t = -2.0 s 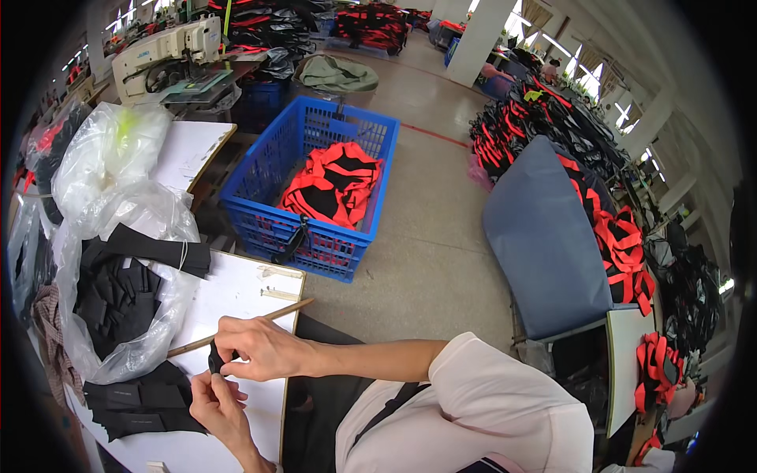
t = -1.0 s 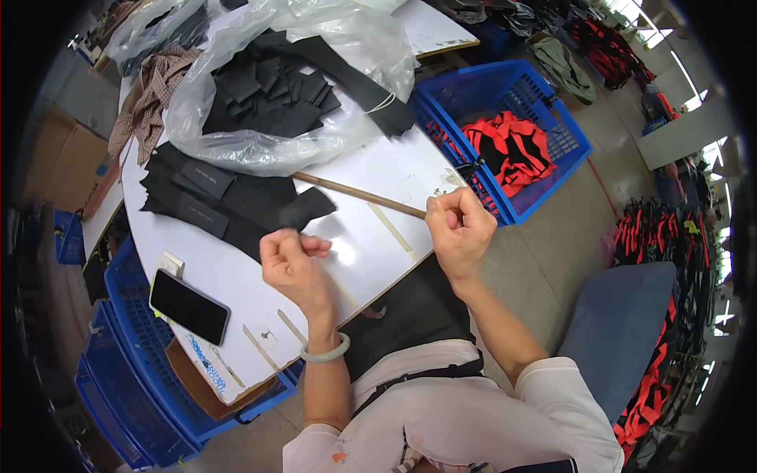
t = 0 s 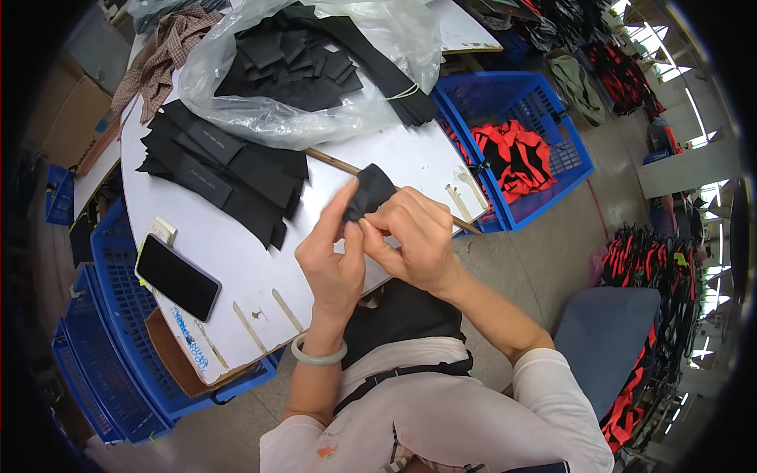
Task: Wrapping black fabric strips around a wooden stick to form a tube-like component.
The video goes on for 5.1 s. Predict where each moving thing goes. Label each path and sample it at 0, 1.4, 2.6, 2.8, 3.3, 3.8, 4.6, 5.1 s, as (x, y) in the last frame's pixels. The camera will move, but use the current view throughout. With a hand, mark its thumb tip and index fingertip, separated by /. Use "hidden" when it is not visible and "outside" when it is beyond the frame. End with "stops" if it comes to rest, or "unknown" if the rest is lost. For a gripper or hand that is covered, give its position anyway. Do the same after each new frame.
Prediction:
short black fabric sleeve: (369, 194) (387, 221) (347, 212) (338, 203) (364, 204) (338, 214) (308, 184) (304, 165)
left hand: (347, 213)/(349, 196) (372, 240)/(388, 232) (356, 183)/(360, 209) (347, 178)/(356, 204) (329, 167)/(356, 194) (315, 167)/(337, 195) (337, 166)/(345, 199) (331, 157)/(367, 179)
right hand: (371, 220)/(382, 224) (405, 216)/(413, 200) (375, 234)/(367, 227) (356, 232)/(351, 225) (375, 213)/(374, 203) (365, 240)/(355, 221) (339, 224)/(323, 197) (339, 228)/(324, 187)

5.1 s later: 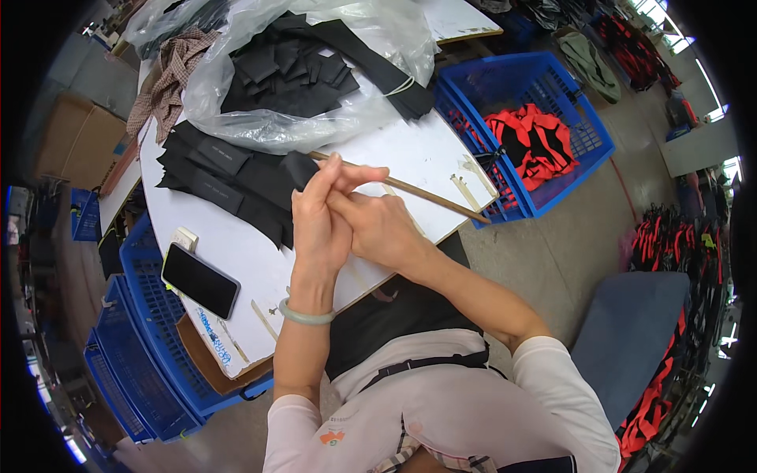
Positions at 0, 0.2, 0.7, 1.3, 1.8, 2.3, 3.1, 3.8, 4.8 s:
short black fabric sleeve: (300, 170) (286, 180) (302, 187) (274, 198) (250, 205) (244, 235) (277, 201) (306, 173) (385, 225)
wooden stick: (403, 186) (403, 186) (403, 186) (397, 186) (378, 235) (359, 257) (355, 218) (364, 197) (386, 175)
left hand: (322, 160)/(358, 178) (273, 146)/(302, 155) (331, 172)/(330, 211) (252, 169)/(267, 193) (247, 172)/(260, 202) (252, 195)/(262, 234) (268, 199)/(332, 167) (290, 179)/(294, 174) (352, 215)/(396, 219)
right hand: (343, 226)/(324, 189) (356, 244)/(327, 190) (346, 234)/(326, 209) (472, 227)/(476, 215) (463, 276)/(457, 260) (429, 302)/(419, 286) (424, 281)/(419, 267) (435, 260)/(433, 250) (375, 182)/(380, 181)

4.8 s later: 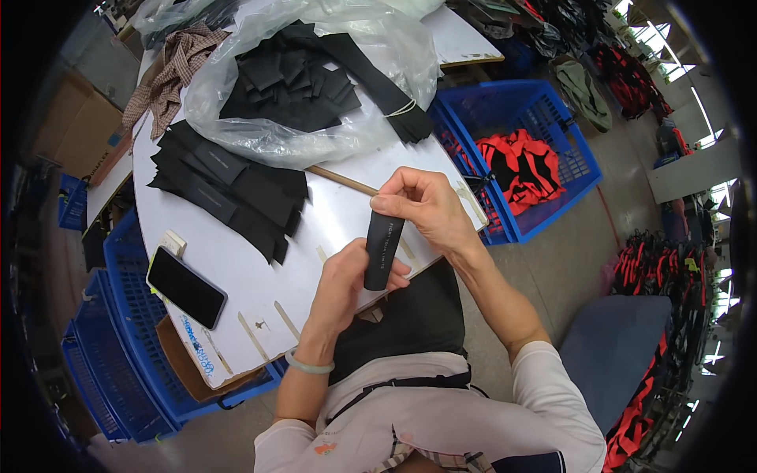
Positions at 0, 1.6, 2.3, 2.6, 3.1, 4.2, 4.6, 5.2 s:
short black fabric sleeve: (382, 248) (377, 245) (362, 209) (370, 102) (375, 107) (361, 265) (333, 248) (337, 250)
long black fabric strip: hidden hidden (381, 70) (410, 54) (474, 76) (393, 243) (409, 261) (391, 266)
left hand: (350, 236)/(393, 242) (379, 223)/(400, 221) (367, 182)/(383, 176) (369, 77)/(373, 73) (378, 83)/(386, 79) (362, 241)/(374, 226) (323, 219)/(343, 219) (325, 219)/(332, 222)
right hand: (376, 206)/(380, 205) (372, 77)/(386, 68) (386, 71)/(389, 70) (412, 67)/(410, 75) (489, 76)/(492, 74) (383, 241)/(392, 228) (395, 262)/(400, 256) (380, 267)/(381, 259)

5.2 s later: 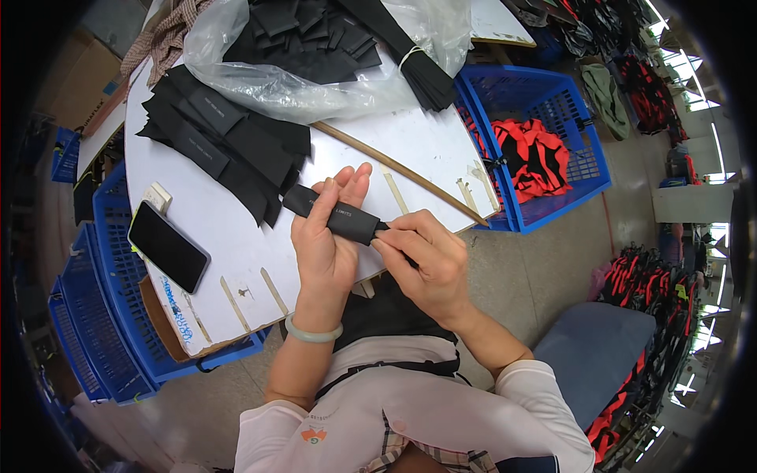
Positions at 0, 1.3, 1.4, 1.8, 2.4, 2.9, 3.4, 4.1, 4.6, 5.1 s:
short black fabric sleeve: (336, 216) (364, 204) (359, 200) (426, 253) (421, 270) (424, 268) (416, 255) (429, 272) (421, 268) (419, 275)
long black fabric strip: (396, 242) (372, 207) (367, 206) (447, 233) (441, 258) (430, 229) (439, 242) (465, 269) (451, 267) (423, 241)
left hand: (327, 181)/(334, 186) (399, 182)/(404, 185) (394, 184)/(402, 185) (466, 256)/(454, 237) (458, 296)/(458, 266) (450, 256)/(463, 273) (456, 259)/(426, 240) (444, 271)/(431, 255) (448, 275)/(442, 251) (449, 248)/(461, 266)
right hand: (384, 243)/(386, 234) (386, 266)/(390, 237) (420, 272)/(419, 245) (442, 249)/(445, 195) (447, 271)/(453, 229) (443, 155)/(452, 165) (438, 282)/(446, 229) (434, 284)/(452, 255) (459, 282)/(478, 249) (429, 227)/(439, 234)

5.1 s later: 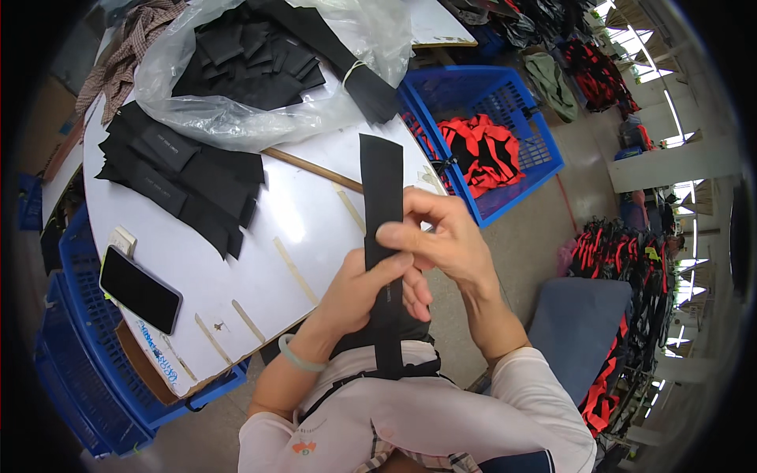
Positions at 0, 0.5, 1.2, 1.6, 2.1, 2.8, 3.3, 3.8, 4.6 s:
short black fabric sleeve: (386, 284) (392, 185) (166, 151) stops
long black fabric strip: (384, 251) (391, 197) (177, 158) stops
short black fabric sleeve: hidden hidden hidden hidden (242, 79) (300, 156) (307, 166) (317, 172) (323, 182)
left hand: (410, 254)/(425, 269) (388, 223)/(400, 228) (174, 174)/(141, 167) (167, 191)/(152, 178) (217, 71)/(208, 67) (290, 149)/(315, 142) (299, 163)/(321, 151) (300, 168)/(313, 155) (309, 182)/(317, 170)
right hand: (388, 237)/(398, 242) (381, 120)/(382, 132) (348, 119)/(335, 133) (338, 55)/(343, 49) (233, 58)/(251, 48) (344, 186)/(332, 132) (351, 200)/(336, 145) (359, 173)/(355, 150) (376, 194)/(380, 183)

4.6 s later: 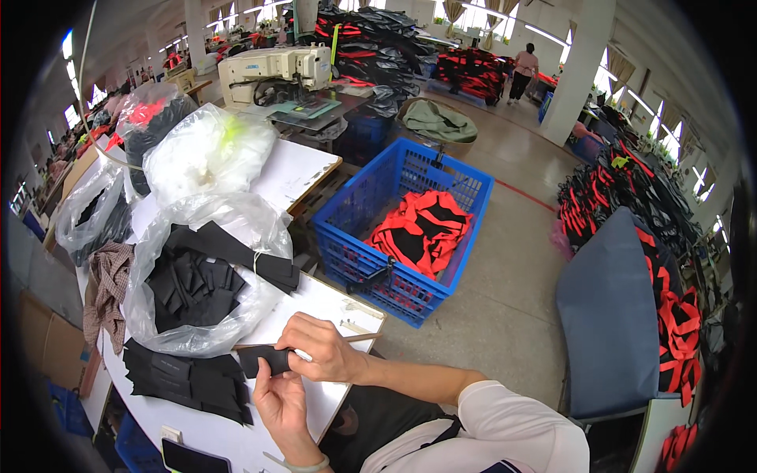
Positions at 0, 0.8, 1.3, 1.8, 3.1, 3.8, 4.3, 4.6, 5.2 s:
short black fabric sleeve: (264, 361) (281, 331) (287, 358) (270, 325) (241, 366) (285, 381) (294, 396) (292, 376) (289, 361)
left hand: (260, 363)/(262, 352) (287, 365)/(284, 358) (284, 368)/(289, 371) (287, 350)/(287, 346) (250, 363)/(268, 375) (264, 374)/(278, 384) (271, 380)/(279, 389) (274, 368)/(282, 377) (281, 370)/(282, 361)
right hand: (295, 353)/(290, 347) (298, 356)/(295, 349) (287, 361)/(293, 369) (301, 335)/(287, 314) (274, 360)/(257, 327) (298, 387)/(258, 367) (311, 403)/(266, 380) (304, 382)/(274, 348) (299, 351)/(289, 342)

